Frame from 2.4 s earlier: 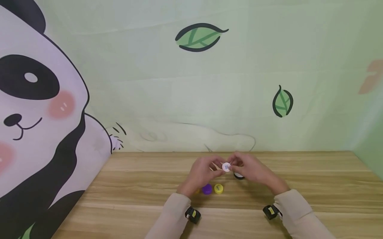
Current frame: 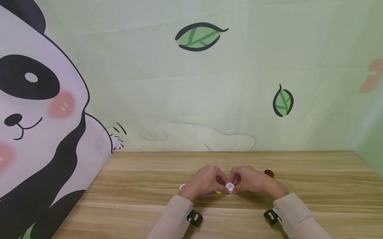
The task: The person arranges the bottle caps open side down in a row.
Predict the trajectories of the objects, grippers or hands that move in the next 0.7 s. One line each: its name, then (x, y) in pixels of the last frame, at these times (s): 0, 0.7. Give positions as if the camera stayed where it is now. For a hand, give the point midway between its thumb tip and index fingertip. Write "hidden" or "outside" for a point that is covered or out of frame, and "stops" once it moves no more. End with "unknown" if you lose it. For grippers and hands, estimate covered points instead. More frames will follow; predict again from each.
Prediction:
left hand: (223, 183) (224, 173)
right hand: (226, 183) (229, 171)

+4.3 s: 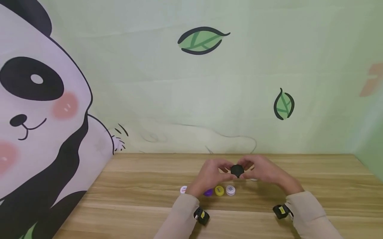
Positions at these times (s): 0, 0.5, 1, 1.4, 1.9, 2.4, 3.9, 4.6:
large black bottle cap: (237, 171) (241, 175) (245, 180) (246, 185) (245, 188) (245, 190) stops
left hand: (231, 168) (233, 172) (237, 177) (237, 181) (236, 183) (235, 185) (237, 171) (244, 167)
right hand: (231, 168) (235, 172) (240, 177) (240, 182) (240, 185) (240, 186) (243, 174) (249, 168)

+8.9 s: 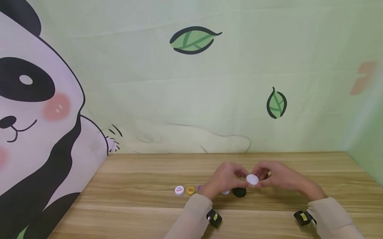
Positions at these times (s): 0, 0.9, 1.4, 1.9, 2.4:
plain white bottle cap: (253, 179) (254, 187) (254, 188) stops
left hand: (244, 177) (244, 183) (244, 184) (245, 184) (251, 171)
right hand: (246, 177) (248, 184) (249, 185) (250, 184) (256, 169)

